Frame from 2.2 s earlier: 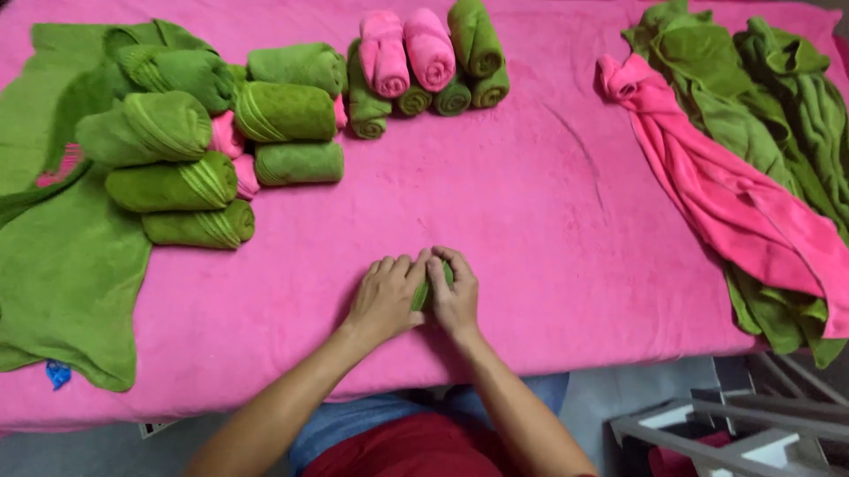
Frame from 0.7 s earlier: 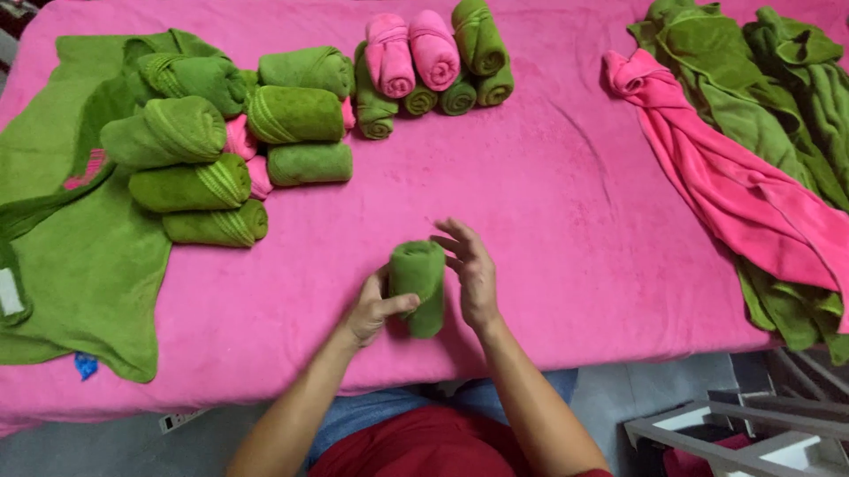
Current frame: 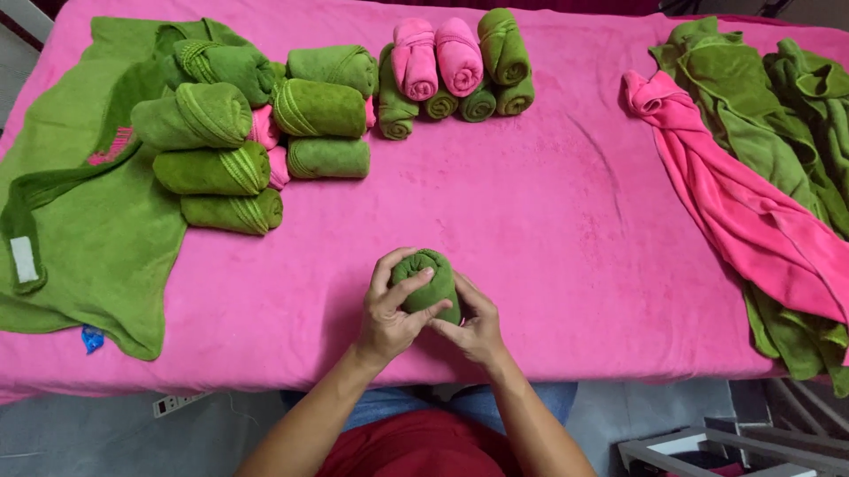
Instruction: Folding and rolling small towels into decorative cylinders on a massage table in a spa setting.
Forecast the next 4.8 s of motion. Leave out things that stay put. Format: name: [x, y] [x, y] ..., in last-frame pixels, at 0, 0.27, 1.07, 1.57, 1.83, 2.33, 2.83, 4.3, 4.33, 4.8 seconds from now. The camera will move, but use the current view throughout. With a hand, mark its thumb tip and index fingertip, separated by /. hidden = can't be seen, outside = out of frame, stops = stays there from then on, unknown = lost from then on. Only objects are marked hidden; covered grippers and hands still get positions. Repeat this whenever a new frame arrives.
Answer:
rolled green towel: [426, 286] [427, 287] [434, 275] [440, 264] [446, 253] [433, 27] [427, 27] [433, 36] stops
pink towel: [738, 209] [738, 209] [738, 209] [738, 209] [738, 209] [738, 209] [738, 209] [593, 238] [564, 263] [477, 294]
left hand: [447, 303]/[432, 273] [431, 296]/[400, 239] [445, 308]/[434, 244] [450, 291]/[433, 250] [429, 261]/[421, 254] [393, 236]/[375, 216] [393, 235]/[376, 214] [435, 248]/[457, 256] [430, 246]/[456, 254] [443, 267]/[442, 255]
right hand: [426, 320]/[444, 269] [434, 317]/[454, 263] [480, 255]/[461, 237] [479, 270]/[488, 243] [444, 282]/[468, 247] [416, 61]/[453, 19] [412, 77]/[445, 19] [474, 336]/[465, 331] [444, 361]/[439, 363] [491, 282]/[510, 271]

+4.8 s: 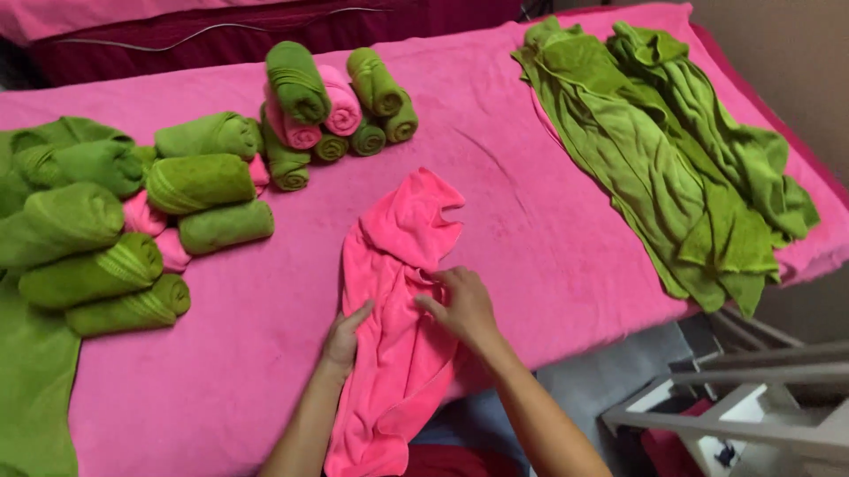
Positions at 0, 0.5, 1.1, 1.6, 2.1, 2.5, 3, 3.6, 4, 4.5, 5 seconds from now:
pink towel: [395, 318] [412, 349] [356, 237] [374, 336] [384, 339] [372, 342] [374, 349] [378, 349] [389, 349] stops
left hand: [369, 298]/[369, 286] [292, 392]/[294, 334] [208, 298]/[196, 274] [298, 415]/[294, 377] [296, 260]/[281, 249] [299, 265]/[291, 243] [260, 305]/[271, 290] [270, 309]/[281, 312] [292, 284]/[294, 281] [301, 268]/[304, 264] [302, 268]/[305, 261]
right hand: [418, 299]/[435, 283] [557, 336]/[561, 317] [600, 263]/[644, 244] [498, 361]/[502, 361] [442, 230]/[450, 225] [457, 284]/[444, 274] [496, 312]/[491, 304] [508, 274]/[503, 278] [460, 246]/[458, 245] [437, 251]/[441, 248] [441, 245]/[442, 246]

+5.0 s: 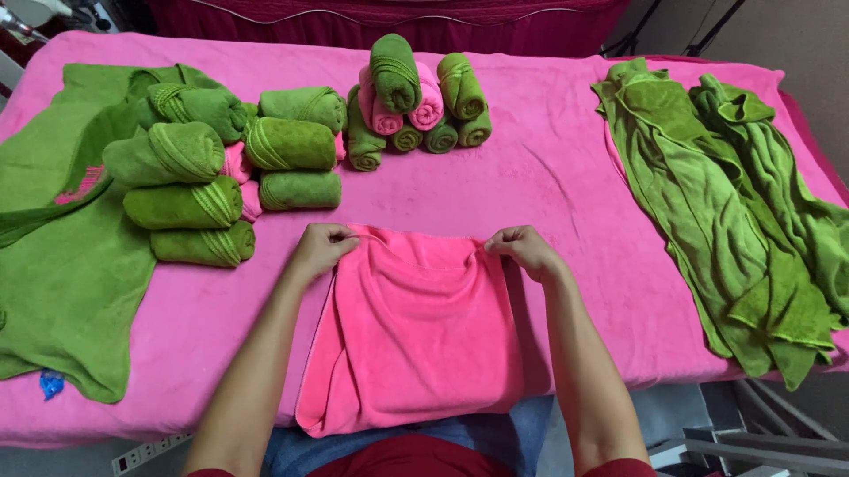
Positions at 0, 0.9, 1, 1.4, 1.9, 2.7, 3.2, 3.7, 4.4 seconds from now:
pink towel: [415, 331] [415, 330] [416, 332] [440, 366] [481, 295] [501, 185] [468, 246] [463, 259] [463, 258]
left hand: [356, 242]/[360, 236] [348, 230]/[346, 223] [337, 239]/[335, 233] [259, 305]/[258, 284] [262, 245]/[249, 232] [365, 96]/[368, 92] [372, 315]/[383, 316] [369, 348]/[371, 350] [383, 340]/[368, 341]
right hand: [488, 249]/[489, 250] [489, 240]/[489, 236] [509, 246]/[509, 243] [664, 321]/[674, 307] [742, 308]/[763, 303] [714, 138]/[722, 126] [587, 322]/[578, 318] [571, 352]/[562, 349] [561, 341]/[570, 346]

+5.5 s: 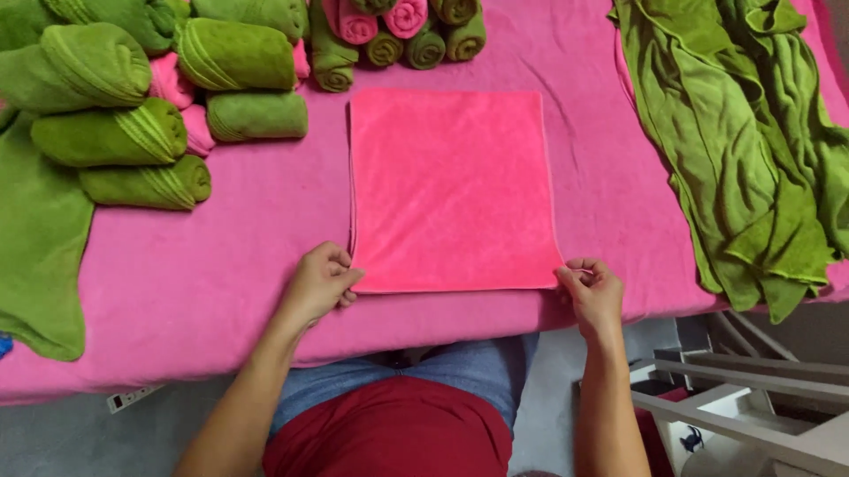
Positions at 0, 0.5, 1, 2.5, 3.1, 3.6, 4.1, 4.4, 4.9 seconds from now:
pink towel: [452, 192] [451, 207] [456, 210] [452, 207] stops
left hand: [358, 276]/[349, 265] [364, 278]/[346, 270] [370, 125]/[337, 125] [413, 223]/[392, 217] [369, 207]/[355, 211] [369, 212]/[354, 207] [365, 218]/[351, 202] [400, 224]/[394, 204] [395, 231]/[354, 192]
right hand: [559, 270]/[568, 266] [558, 269]/[575, 268] [456, 255]/[486, 218] [455, 251]/[483, 216] [543, 215]/[556, 221] [549, 210]/[556, 220] [550, 211]/[558, 220] [536, 212]/[541, 206] [521, 216]/[543, 191]

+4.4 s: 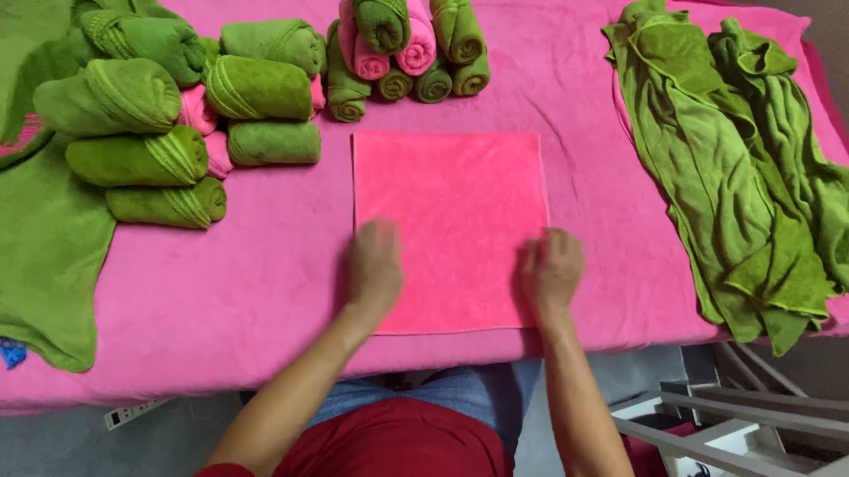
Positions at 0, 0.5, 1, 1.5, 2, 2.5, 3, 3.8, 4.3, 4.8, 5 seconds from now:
left hand: [399, 248]/[393, 229] [393, 255]/[356, 217] [430, 230]/[407, 193] [428, 186]/[414, 157] [435, 176]/[425, 146] [423, 182]/[398, 153] [397, 292]/[380, 247] [391, 326]/[376, 267] [387, 181]/[369, 143] stops
right hand: [531, 240]/[535, 234] [516, 244]/[538, 220] [480, 214]/[495, 189] [437, 193]/[448, 167] [444, 170]/[448, 147] [491, 161]/[514, 142] [512, 244]/[539, 220] [530, 285]/[556, 262] [380, 332]/[381, 302] [366, 337]/[350, 310] [368, 327]/[366, 322]

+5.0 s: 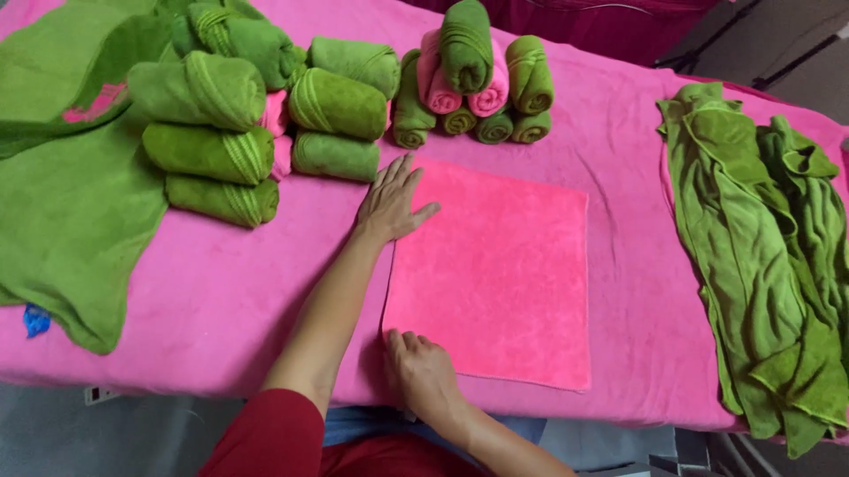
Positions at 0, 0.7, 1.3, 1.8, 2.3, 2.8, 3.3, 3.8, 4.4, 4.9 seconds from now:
pink towel: [490, 272] [514, 246] [522, 236] [525, 231] stops
left hand: [437, 205]/[420, 166] [408, 168]/[411, 169] [418, 157]/[417, 158] [432, 165]/[433, 151] [472, 199]/[456, 167] [497, 230]/[496, 198] [484, 222]/[489, 200] [501, 240]/[493, 200] [492, 230]/[490, 198] [500, 242]/[492, 195]
right hand: [393, 353]/[393, 347] [559, 249]/[549, 241] [582, 189]/[580, 193] [578, 188]/[585, 184] [532, 200]/[564, 187] [528, 202]/[567, 186] [480, 267]/[497, 232] [578, 341]/[585, 332] [539, 293]/[561, 270] [534, 240]/[537, 220]

